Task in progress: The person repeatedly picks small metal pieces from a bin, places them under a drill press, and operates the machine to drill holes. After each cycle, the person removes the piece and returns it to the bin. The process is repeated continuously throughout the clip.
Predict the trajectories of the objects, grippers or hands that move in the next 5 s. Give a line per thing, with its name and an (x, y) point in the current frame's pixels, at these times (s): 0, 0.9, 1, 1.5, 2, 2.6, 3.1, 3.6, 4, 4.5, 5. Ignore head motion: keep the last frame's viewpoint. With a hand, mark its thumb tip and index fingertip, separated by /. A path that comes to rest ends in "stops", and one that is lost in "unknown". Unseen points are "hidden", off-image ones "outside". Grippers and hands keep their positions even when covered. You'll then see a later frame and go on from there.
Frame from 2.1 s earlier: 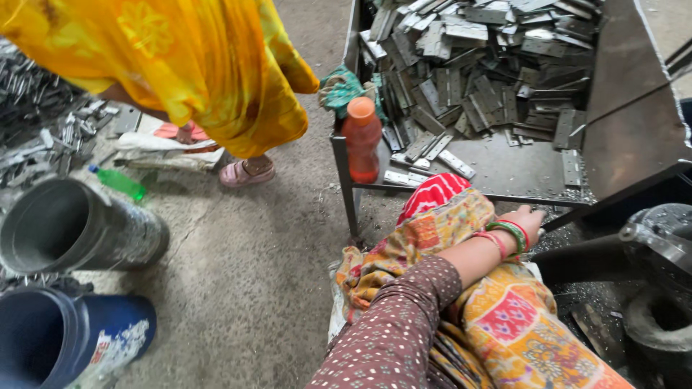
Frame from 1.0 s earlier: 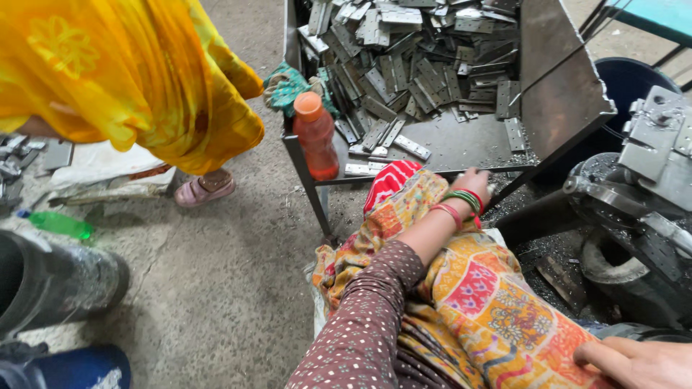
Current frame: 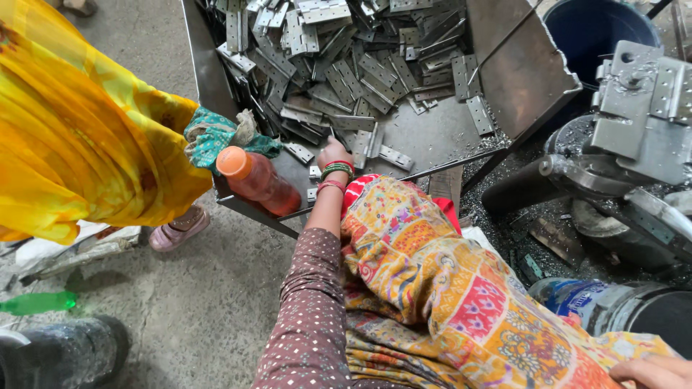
metal drill press lever handle: (660, 212) (660, 212) (660, 212) outside (669, 261) (647, 273) (652, 276) (653, 272) (637, 290) outside outside
steel hinge: (674, 91) (674, 91) (674, 91) (674, 91) (666, 115) (654, 116) (657, 107) hidden hidden hidden hidden
steel hinge: (336, 134) outside outside outside outside outside outside outside outside outside (686, 160)
left hand: (344, 153)/(330, 143) (658, 182)/outside (668, 199)/outside (687, 206)/(672, 179) (689, 200)/(683, 175) (687, 186)/(676, 171) (681, 172)/(669, 164) (687, 164)/(671, 157) (690, 166)/(681, 154) outside (680, 183)/(670, 146)
right hand: (618, 388)/(610, 367) outside outside (688, 305)/outside (653, 290)/(670, 294) (627, 298)/(645, 307) (633, 298)/(652, 309) (633, 296)/(653, 305) (622, 302)/(637, 315) outside outside

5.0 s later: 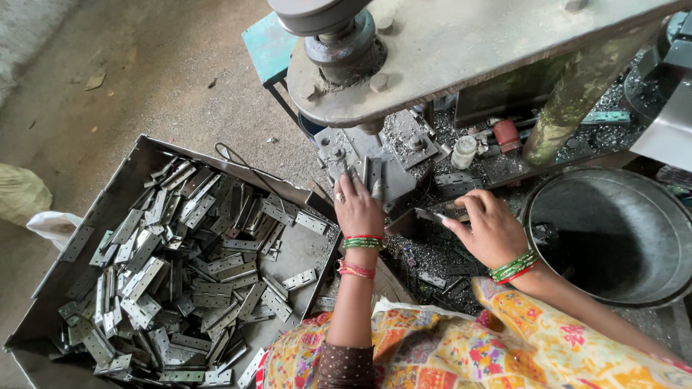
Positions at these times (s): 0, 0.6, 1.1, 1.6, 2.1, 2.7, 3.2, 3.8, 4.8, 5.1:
metal drill press lever handle: (438, 218) (457, 239) (453, 231) (451, 231) (451, 229) (464, 225) (461, 226) (451, 232) (458, 244) (453, 229)
steel hinge: (373, 175) (388, 164) (380, 158) (373, 152) (364, 143) (355, 148) (355, 148) (355, 148) (358, 147) (354, 141)
steel hinge: hidden hidden hidden hidden hidden (264, 311) (260, 291) (352, 191) (384, 175) (376, 167)
left hand: (385, 187)/(362, 173) (401, 180)/(380, 172) (395, 178)/(381, 172) (386, 177)/(379, 175) (385, 174)/(377, 169) (286, 274)/(275, 268) (265, 285)/(264, 283) (366, 214)/(357, 194) (400, 197)/(385, 188) (393, 188)/(386, 185)
right hand: (446, 223)/(462, 203) (461, 256)/(475, 239) (463, 253)/(476, 240) (461, 255)/(478, 244) (463, 251)/(481, 243) (465, 252)/(489, 245) (457, 252)/(480, 245) (454, 256)/(473, 246) (466, 265)/(479, 256) (466, 255)/(482, 246)

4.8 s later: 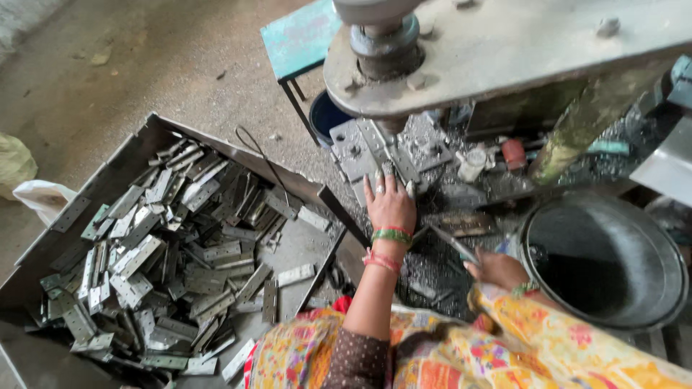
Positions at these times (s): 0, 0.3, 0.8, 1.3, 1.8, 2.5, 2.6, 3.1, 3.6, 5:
metal drill press lever handle: (456, 245) (453, 230) (454, 233) (451, 232) (455, 231) (450, 224) (448, 226) (448, 223) (448, 229) (456, 240)
steel hinge: (398, 165) (391, 158) (387, 151) (385, 147) (380, 139) (399, 169) (415, 192) (376, 167) (398, 169) (390, 151)
left hand: (410, 189)/(395, 181) (403, 180)/(395, 178) (395, 174)/(391, 174) (393, 177)/(388, 175) (392, 170)/(388, 168) (408, 196)/(402, 186) (412, 213)/(409, 200) (399, 181)/(392, 162) (411, 190)/(395, 180) (398, 176)/(392, 170)
right hand: (464, 264)/(477, 257) (465, 254)/(481, 247) (465, 257)/(482, 250) (459, 254)/(477, 248) (464, 257)/(480, 250) (455, 232)/(472, 222) (452, 229)/(469, 217) (454, 230)/(471, 213) (455, 254)/(473, 239) (460, 255)/(476, 249)

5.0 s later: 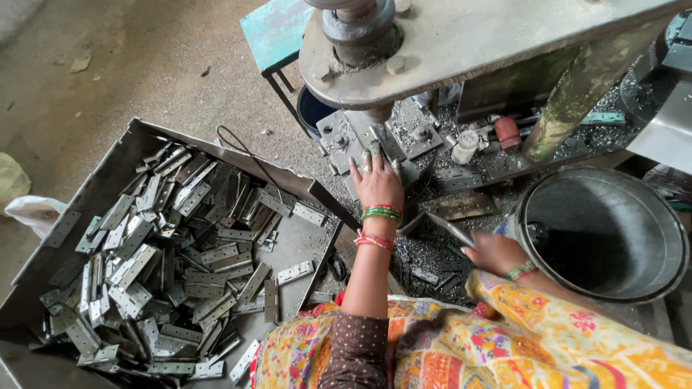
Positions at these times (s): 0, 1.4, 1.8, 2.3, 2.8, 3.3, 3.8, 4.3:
steel hinge: (382, 145) (364, 131) (364, 131) (364, 131) (364, 131) (364, 131) (365, 132) (362, 127)
brass-tinted hinge: hidden hidden (240, 281) (249, 272) (266, 230) (399, 179) (389, 161) (383, 149)
left hand: (391, 169)/(384, 163) (349, 202)/(344, 185) (246, 282)/(246, 269) (244, 280)/(241, 274) (270, 246)/(257, 226) (413, 206)/(390, 183) (403, 178)/(385, 172) (394, 174)/(385, 167)
right hand: (459, 245)/(475, 238) (469, 248)/(488, 242) (468, 242)/(493, 235) (468, 244)/(494, 238) (461, 245)/(479, 238) (457, 251)/(476, 240) (467, 258)/(478, 248) (465, 256)/(480, 249)

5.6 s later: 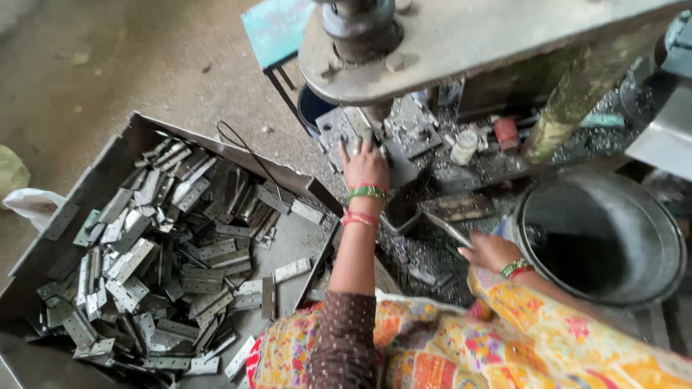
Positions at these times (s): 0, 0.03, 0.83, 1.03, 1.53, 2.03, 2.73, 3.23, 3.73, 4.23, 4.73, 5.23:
metal drill press lever handle: (450, 230) (451, 234) (442, 215) (441, 215) (447, 219) (446, 222) (453, 237) (453, 232) (456, 223) (453, 223) (443, 230) (443, 229)
brass-tinted hinge: (362, 124) (364, 128) (362, 160) (360, 161) (384, 151) (376, 146) (370, 138) (362, 124) stops
dark steel hinge: (268, 298) (268, 298) (268, 298) (268, 298) (268, 298) (268, 298) (268, 298) (268, 298) (268, 298) (262, 280) (313, 165) (354, 175)
left hand: (377, 158)/(376, 154) (378, 159)/(377, 156) (394, 170)/(381, 153) (379, 175)/(356, 163) (401, 167)/(381, 163) (393, 166)/(383, 165) (383, 164)/(379, 162) (381, 156)/(378, 156) (265, 263)/(260, 260) (265, 275)/(265, 272) (313, 192)/(306, 175) (373, 201)/(356, 174)
right hand: (459, 249)/(474, 241) (458, 246)/(475, 239) (449, 233)/(469, 225) (449, 233)/(468, 224) (456, 240)/(472, 232) (460, 244)/(475, 235) (459, 251)/(476, 247) (460, 249)/(476, 242) (461, 245)/(483, 242) (455, 244)/(479, 240) (453, 251)/(472, 246) (452, 251)/(471, 245)

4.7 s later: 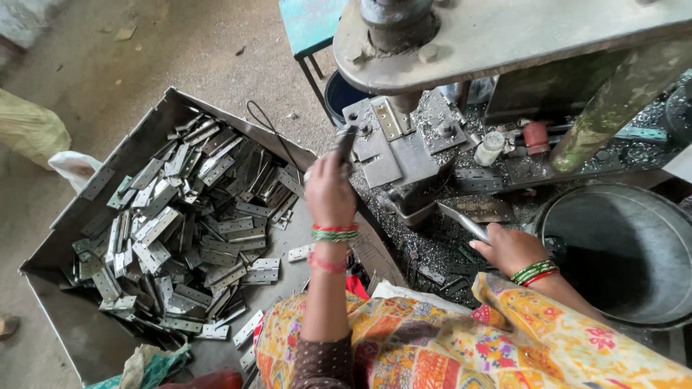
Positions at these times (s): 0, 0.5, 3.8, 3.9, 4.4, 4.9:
metal drill press lever handle: (467, 223) (467, 221) (439, 177) (439, 177) (475, 184) (469, 200)
dark steel hinge: (345, 145) (383, 158) hidden (436, 230) (431, 210) (418, 143)
left hand: (342, 172)/(337, 154) (399, 187)/(384, 158) unknown
right hand: (476, 244)/(495, 240) (475, 244)/(494, 239) (444, 225)/(437, 216) (446, 232)/(437, 228) (481, 202)/(490, 183) (482, 222)/(496, 211)

